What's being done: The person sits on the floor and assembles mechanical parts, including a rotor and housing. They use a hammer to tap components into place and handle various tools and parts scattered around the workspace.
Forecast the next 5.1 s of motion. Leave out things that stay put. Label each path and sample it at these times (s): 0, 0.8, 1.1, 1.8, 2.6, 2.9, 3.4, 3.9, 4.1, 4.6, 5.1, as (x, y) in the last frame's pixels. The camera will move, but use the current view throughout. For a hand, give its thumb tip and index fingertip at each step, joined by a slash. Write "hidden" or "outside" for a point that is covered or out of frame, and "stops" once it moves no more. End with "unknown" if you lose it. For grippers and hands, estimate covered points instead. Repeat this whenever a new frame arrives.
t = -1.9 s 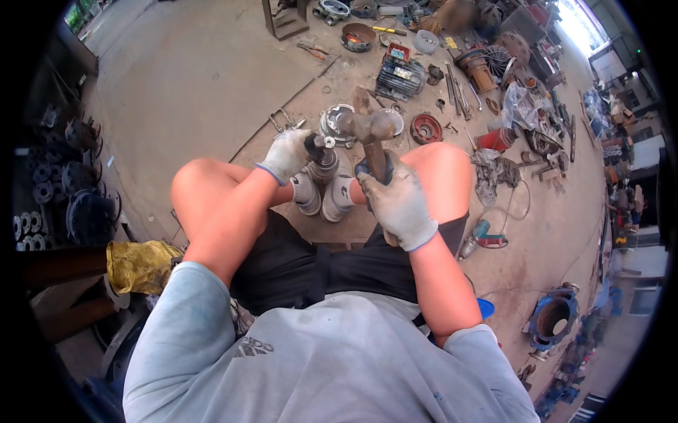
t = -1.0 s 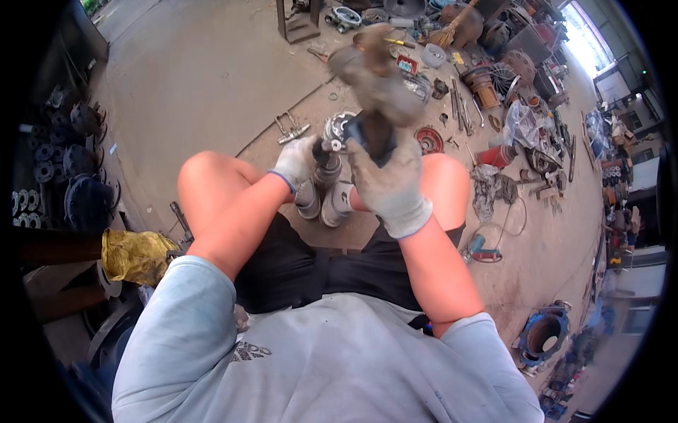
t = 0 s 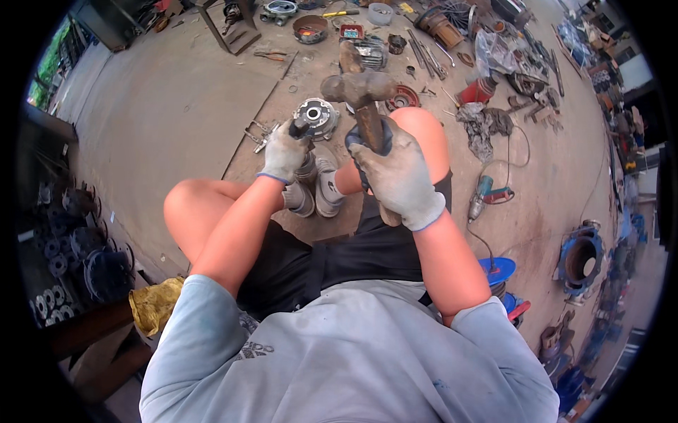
wooden-handled hammer: (366, 109) (314, 125) (303, 133) (315, 131) (455, 236) (441, 203) hidden hidden hidden hidden hidden
yellow motor rotor with steel shaft: (305, 169) (305, 169) (305, 169) (305, 169) (305, 169) (299, 162) (314, 161) (306, 134) (291, 118) (295, 116) (308, 119)
short dark metal punch: (300, 127) (286, 137) (291, 144) hidden hidden hidden hidden hidden hidden hidden hidden
left hand: (304, 136)/(300, 126) (301, 145)/(292, 133) (304, 144)/(297, 133) (301, 135)/(295, 131) (231, 166)/(227, 163) (297, 158)/(290, 135) (324, 117)/(320, 120) (106, 113)/(124, 157) (136, 118)/(145, 159) (152, 123)/(158, 159) (168, 109)/(170, 143)
right hand: (351, 150)/(354, 134) (318, 152)/(327, 139) (312, 159)/(321, 146) (318, 154)/(320, 149) (429, 226)/(430, 228) (447, 215)/(455, 210) (497, 160)/(504, 133) (432, 89)/(387, 114) (435, 67)/(383, 84) (455, 74)/(409, 72) (460, 82)/(418, 84)

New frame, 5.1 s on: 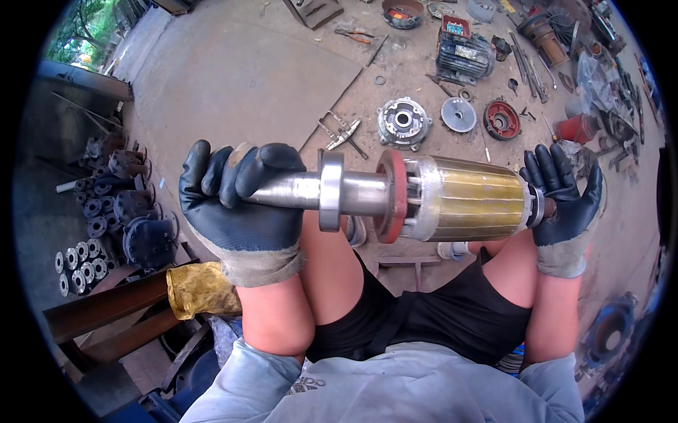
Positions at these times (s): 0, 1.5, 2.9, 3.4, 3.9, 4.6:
yellow motor rotor with steel shaft: (424, 198) (395, 170) (370, 185) hidden hidden hidden
left hand: (200, 147)/(206, 201) (413, 111)/(421, 127) (355, 182)/(344, 177) (424, 163)/(423, 162) (484, 161)/(483, 161) (403, 157)/(400, 157)
right hand: (596, 164)/(551, 145) (482, 155)/(473, 169) (638, 263)/(634, 243) (535, 89)/(528, 73) (528, 103)/(524, 102) (521, 131)/(533, 88)

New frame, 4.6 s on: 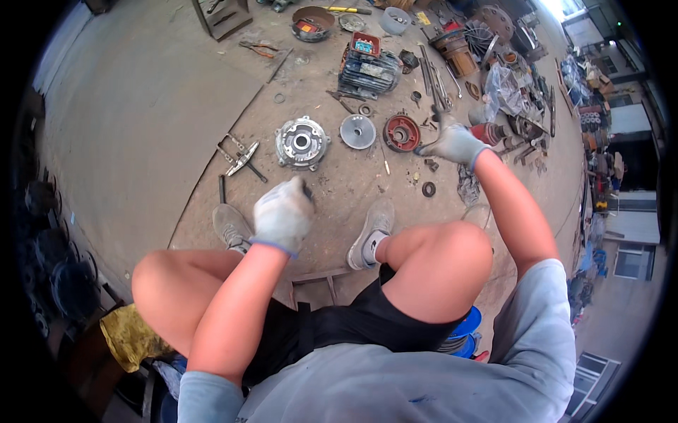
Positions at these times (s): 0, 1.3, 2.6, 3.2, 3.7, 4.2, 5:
red round motor end cover: (402, 133) (402, 133) (394, 153) (411, 131) (413, 134) (424, 145) (411, 123)
left hand: (302, 192)/(299, 191) (314, 181)/(308, 174) (310, 186)/(303, 180) (309, 184)/(304, 177) (305, 185)/(302, 177) (301, 183)/(295, 175) (299, 181)/(291, 176)
right hand: (420, 151)/(436, 107) (371, 156)/(378, 139) (382, 172)/(380, 169) (417, 127)/(422, 129) (422, 127)/(418, 128) (437, 151)/(433, 145) (409, 130)/(415, 127)

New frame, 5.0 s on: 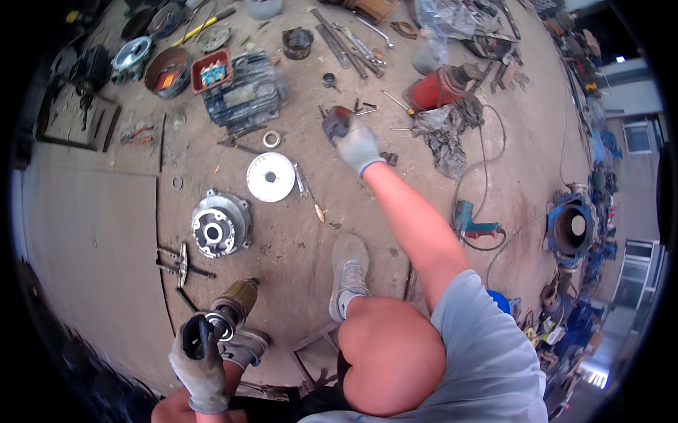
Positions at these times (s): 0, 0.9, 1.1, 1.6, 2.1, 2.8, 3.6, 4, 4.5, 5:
yellow motor rotor with steel shaft: (233, 306) (242, 309) (243, 310) (245, 310) (233, 314) (229, 321) (237, 313) (233, 310) (229, 301) (235, 297)
red round motor end cover: (339, 125) (356, 138) stops
dark snap-ring pliers: (240, 141) (240, 141) (240, 141) (240, 141) (240, 141) (240, 141) (240, 141) (240, 141) (240, 141) (241, 189)
left hand: (209, 330)/(202, 321) (214, 332)/(209, 325) (214, 335)/(209, 329) (218, 336)/(212, 326) (224, 341)/(213, 330) (251, 350)/(232, 337) (255, 354)/(235, 340) (256, 353)/(237, 339) (253, 346)/(237, 333) (249, 340)/(228, 328)
right hand: (341, 135)/(347, 125) (420, 188)/(428, 183) (427, 216)/(434, 212) (407, 230)/(419, 216) (399, 229)/(417, 198) (402, 211)/(411, 196) (289, 212)/(275, 174) (262, 187)/(266, 167) (243, 163)/(248, 154) (244, 195)/(243, 167)

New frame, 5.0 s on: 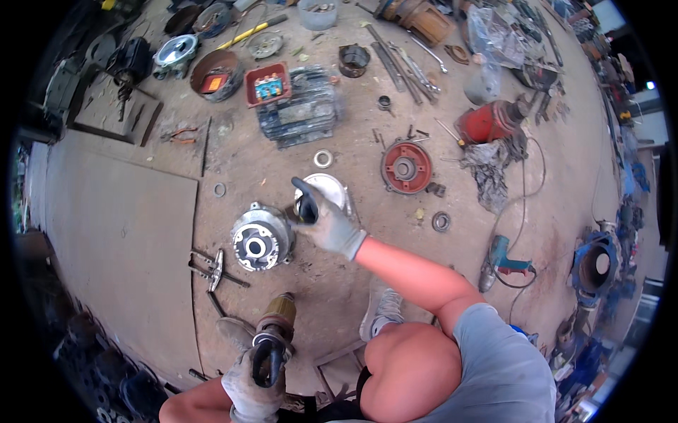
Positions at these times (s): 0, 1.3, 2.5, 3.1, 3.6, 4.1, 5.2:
yellow motor rotor with steel shaft: (276, 320) (289, 335) (267, 331) (265, 329) (276, 324) (291, 327) (277, 328)
silver impeller disc: (323, 195) (323, 195) (323, 195) (323, 195) (241, 160) (239, 147) (239, 147)
dark snap-ring pliers: (291, 216) (419, 245) (297, 224) (372, 244) (419, 255) stops
left hand: (286, 362)/(267, 349) (280, 362)/(274, 346) (279, 359)/(265, 342) (281, 363)/(267, 347) (271, 359)/(260, 344) (265, 354)/(259, 343) (229, 351)/(222, 336)
right hand: (292, 219)/(292, 191) (413, 258)/(426, 244) (286, 209)/(281, 196) (302, 195)/(305, 191) (244, 149)/(240, 150) (311, 222)/(308, 215) (433, 302)/(433, 295)

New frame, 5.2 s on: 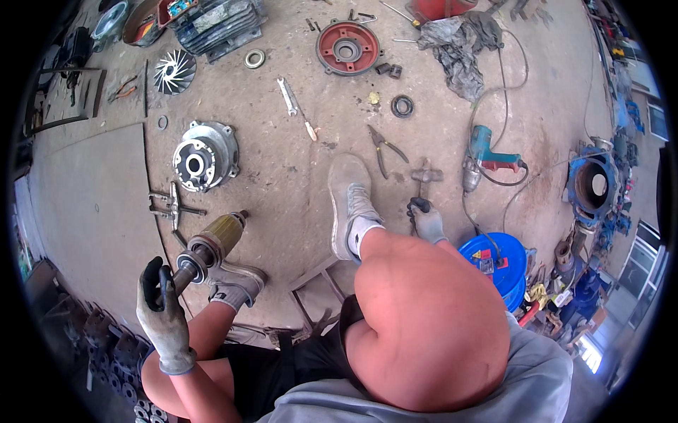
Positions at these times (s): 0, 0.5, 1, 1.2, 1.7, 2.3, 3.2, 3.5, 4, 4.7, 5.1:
yellow motor rotor with steel shaft: (212, 243) (202, 247) (230, 257) (237, 257) (220, 246) (225, 243) (213, 248) (220, 241) (227, 222) (224, 237) (213, 239)
dirty gray rag: (456, 55) (456, 55) (456, 55) (456, 55) (456, 55) (456, 55) (456, 55) (443, 49) (545, 52) (540, 77) (563, 61)
left hand: (163, 277)/(158, 262) (181, 289)/(183, 275) (296, 344)/(289, 330) (302, 350)/(303, 331) (163, 299)/(185, 289) (146, 278)/(147, 260) (151, 298)/(151, 285) (165, 290)/(191, 297) (170, 270)/(197, 275) (192, 286)/(204, 288) (175, 284)/(191, 287)
right hand: (410, 207)/(410, 199) (403, 196)/(405, 184) (412, 192)/(419, 177) (413, 193)/(422, 176) (406, 218)/(418, 196) (378, 278)/(387, 269) (439, 119)/(467, 110) (441, 57)/(462, 63) (588, 78)/(579, 67) (581, 76)/(579, 76) (620, 85)/(617, 82)

